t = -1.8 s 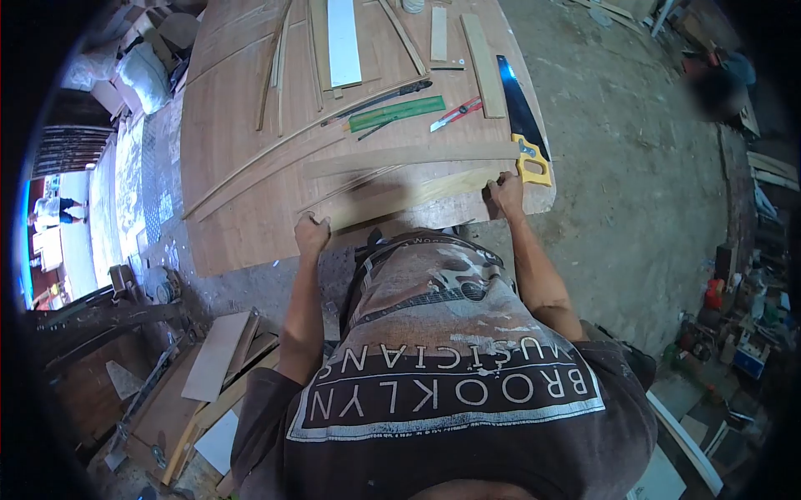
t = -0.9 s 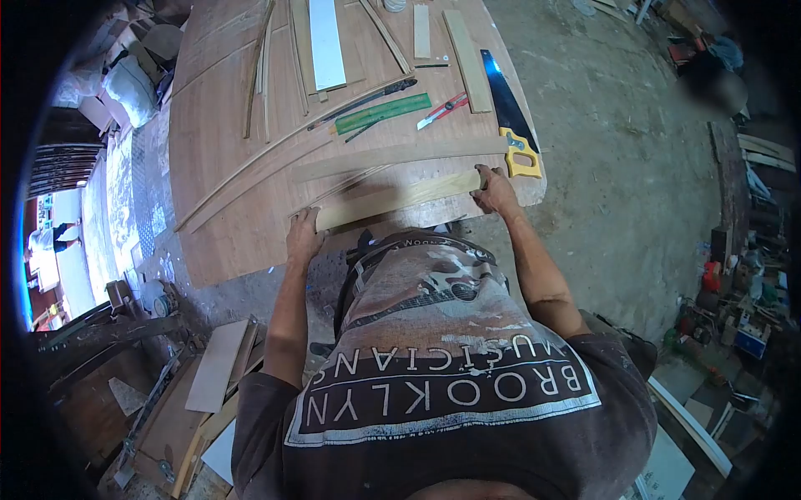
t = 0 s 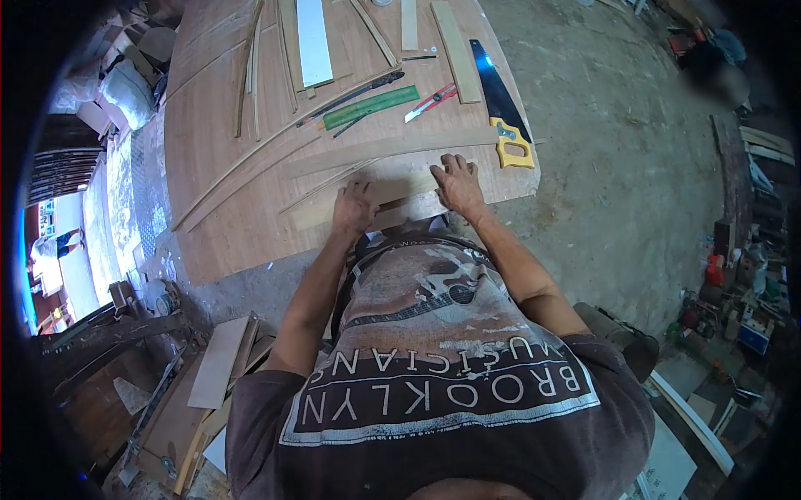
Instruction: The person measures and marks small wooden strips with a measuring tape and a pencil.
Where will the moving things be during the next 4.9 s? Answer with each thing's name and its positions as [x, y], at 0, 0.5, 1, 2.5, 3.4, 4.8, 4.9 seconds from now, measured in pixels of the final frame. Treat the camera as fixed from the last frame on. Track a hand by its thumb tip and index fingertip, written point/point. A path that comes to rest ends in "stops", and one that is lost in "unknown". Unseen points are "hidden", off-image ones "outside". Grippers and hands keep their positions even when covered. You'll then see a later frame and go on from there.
wide pale wooden plank: [388, 191] [389, 189] [386, 181] [388, 200] [410, 207] stops
left hand: [377, 209]/[371, 183] [352, 212]/[352, 189] [352, 206]/[350, 188] [306, 166]/[300, 159] [310, 120]/[311, 123] [296, 136]/[294, 128] [301, 134]/[299, 127]
right hand: [442, 189]/[435, 169] [469, 182]/[465, 160] [469, 173]/[465, 159] [429, 186]/[425, 157] [424, 209]/[435, 188] [326, 150]/[329, 140] [322, 150]/[327, 141]

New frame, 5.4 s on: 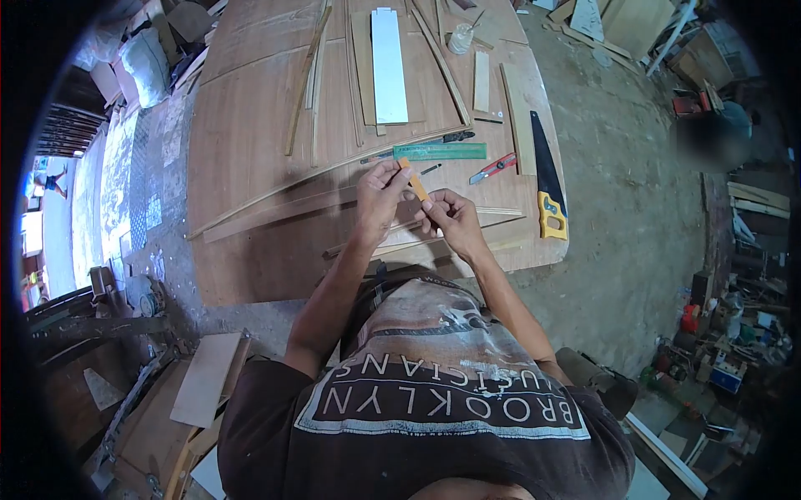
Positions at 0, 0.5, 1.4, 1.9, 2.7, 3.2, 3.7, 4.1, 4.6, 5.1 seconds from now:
short orange-tan wooden strip: [416, 182] [423, 175] [426, 181] [460, 207] [538, 201] [551, 186] [544, 188] [537, 199] [481, 181] [384, 78]
left hand: [407, 170]/[407, 166] [418, 168]/[413, 149] [417, 171]/[417, 161] [435, 193]/[434, 190] [530, 218]/[527, 220] [548, 206]/[540, 204] [534, 207]/[528, 202] [535, 195]/[530, 182] [470, 164]/[469, 162] [390, 74]/[385, 72]
right hand: [425, 202]/[421, 206] [439, 197]/[440, 183] [443, 203]/[438, 199] [473, 220]/[473, 211] [547, 185]/[547, 197] [559, 184]/[550, 188] [563, 186]/[551, 182] [540, 200]/[536, 187] [487, 174]/[480, 162] [426, 73]/[422, 66]

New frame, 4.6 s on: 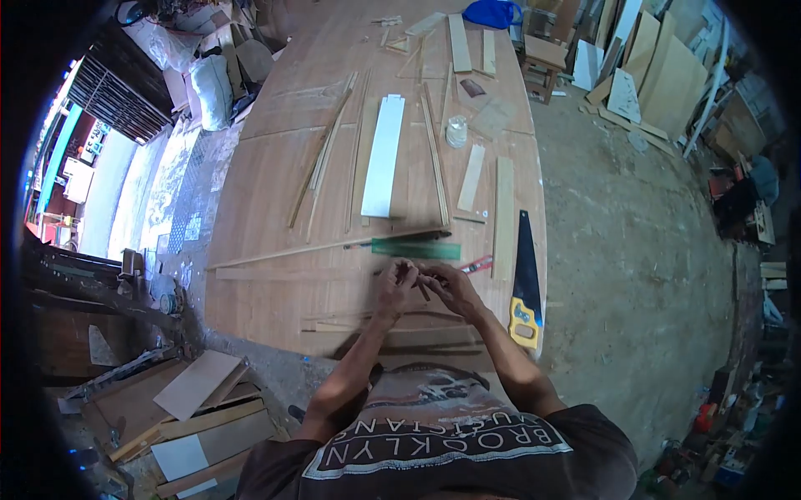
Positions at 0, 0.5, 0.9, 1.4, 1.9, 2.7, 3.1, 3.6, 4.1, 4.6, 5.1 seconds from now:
short orange-tan wooden strip: [422, 286] [368, 174] hidden hidden hidden [384, 227] [353, 233] [381, 264] [381, 274] [367, 267] [371, 251]
long thin wooden strip: [448, 90] [448, 90] [448, 90] [448, 90] [439, 81] [413, 222] [422, 258] [438, 276] [443, 277] [437, 262] [433, 273]
left hand: [416, 269]/[416, 266] [373, 171]/[371, 167] [385, 169]/[385, 158] [387, 173]/[387, 162] [385, 169]/[385, 160] [382, 189]/[387, 196] [335, 191]/[345, 192] [377, 230]/[380, 232] [377, 242]/[377, 238] [374, 235]/[373, 239] [378, 240]/[373, 234]
right hand: [426, 281]/[424, 269] [401, 173]/[402, 164] [396, 100]/[398, 91] [399, 84]/[403, 82] [420, 65]/[421, 66] [428, 307]/[429, 308] [473, 341]/[472, 334] [454, 325]/[451, 315] [461, 327]/[461, 312] [460, 317]/[465, 315] [446, 337]/[453, 336]

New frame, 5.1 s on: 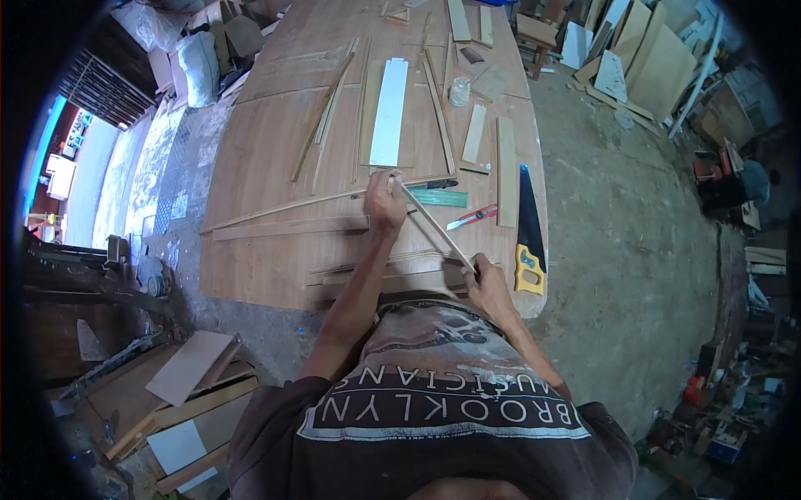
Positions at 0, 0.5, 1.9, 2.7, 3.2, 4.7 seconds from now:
short orange-tan wooden strip: [390, 187] [420, 192] [425, 185] [480, 235] [496, 245] [429, 228]
long thin wooden strip: [437, 226] [453, 214] [467, 213] [509, 246] [531, 234] [477, 209]
left hand: [399, 177]/[392, 171] [427, 187]/[425, 177] [444, 183]/[443, 179] [489, 232]/[475, 239] [503, 247]/[494, 248] [448, 232]/[447, 243]
right hand: [468, 269]/[474, 269] [469, 232]/[465, 229] [477, 223]/[481, 225] [506, 186]/[504, 201] [553, 164]/[545, 174] [522, 173]/[524, 177]

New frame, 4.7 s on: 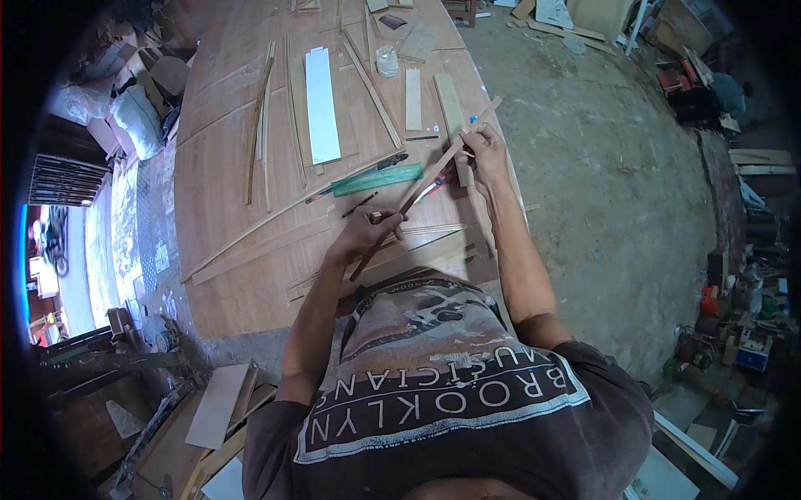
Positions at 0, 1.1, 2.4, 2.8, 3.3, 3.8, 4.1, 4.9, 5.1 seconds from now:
short orange-tan wooden strip: [379, 216] [344, 220] hidden hidden hidden hidden hidden hidden hidden
long thin wooden strip: [425, 181] [433, 179] [441, 192] [437, 195] [416, 216] [405, 225] [394, 227] [370, 226] [368, 229]
left hand: [399, 215]/[403, 226] [369, 216]/[372, 207] [381, 239]/[372, 257] [377, 246]/[370, 252] [360, 253]/[353, 260] [350, 255]/[343, 260] [340, 248]/[329, 253] [333, 241]/[319, 243] [327, 244]/[317, 246]
right hand: [463, 129]/[466, 134] [514, 145]/[499, 142] [463, 165]/[462, 161] [444, 183]/[443, 180] [455, 190]/[455, 186] [458, 198]/[464, 194] [447, 208]/[457, 208] [408, 216]/[410, 213] [404, 219]/[403, 213]

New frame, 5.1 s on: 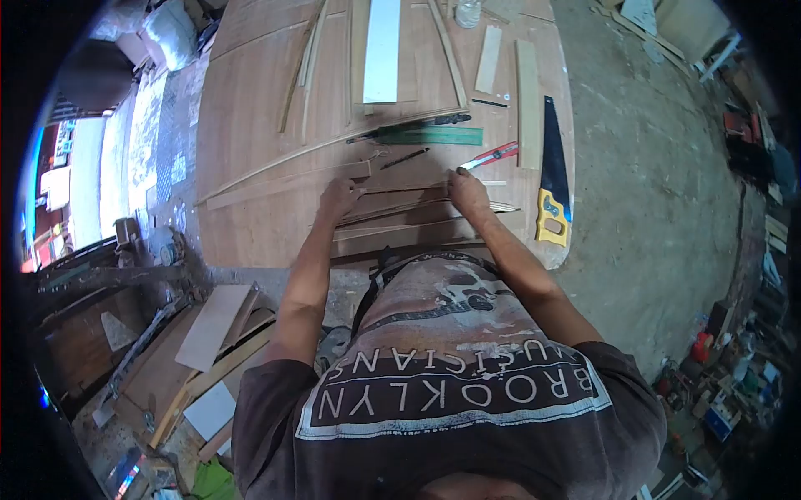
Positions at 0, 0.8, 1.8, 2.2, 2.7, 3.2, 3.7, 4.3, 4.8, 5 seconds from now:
long thin wooden strip: [413, 189] [420, 188] [429, 185] stops
bundle of thin wooden sticks: [416, 206] [416, 206] [416, 206] [425, 209] [425, 207] [401, 195] [378, 170] [399, 192] [442, 207] [442, 196]
left hand: [362, 192]/[351, 191] [367, 190]/[370, 177] [415, 203]/[415, 188] [398, 207]/[394, 198] [394, 202]/[391, 191] [389, 189]/[386, 181] [432, 195]/[427, 195] [419, 200]/[410, 202] [436, 197]/[441, 183] [455, 198]/[461, 185]
right hand: [451, 184]/[451, 177] [474, 196]/[468, 182] [458, 199]/[454, 183] [477, 206]/[474, 196] [475, 200]/[476, 188] [479, 210]/[480, 203] [463, 220]/[461, 212] [477, 215]/[479, 205] [497, 214]/[500, 200] [582, 209]/[586, 199]

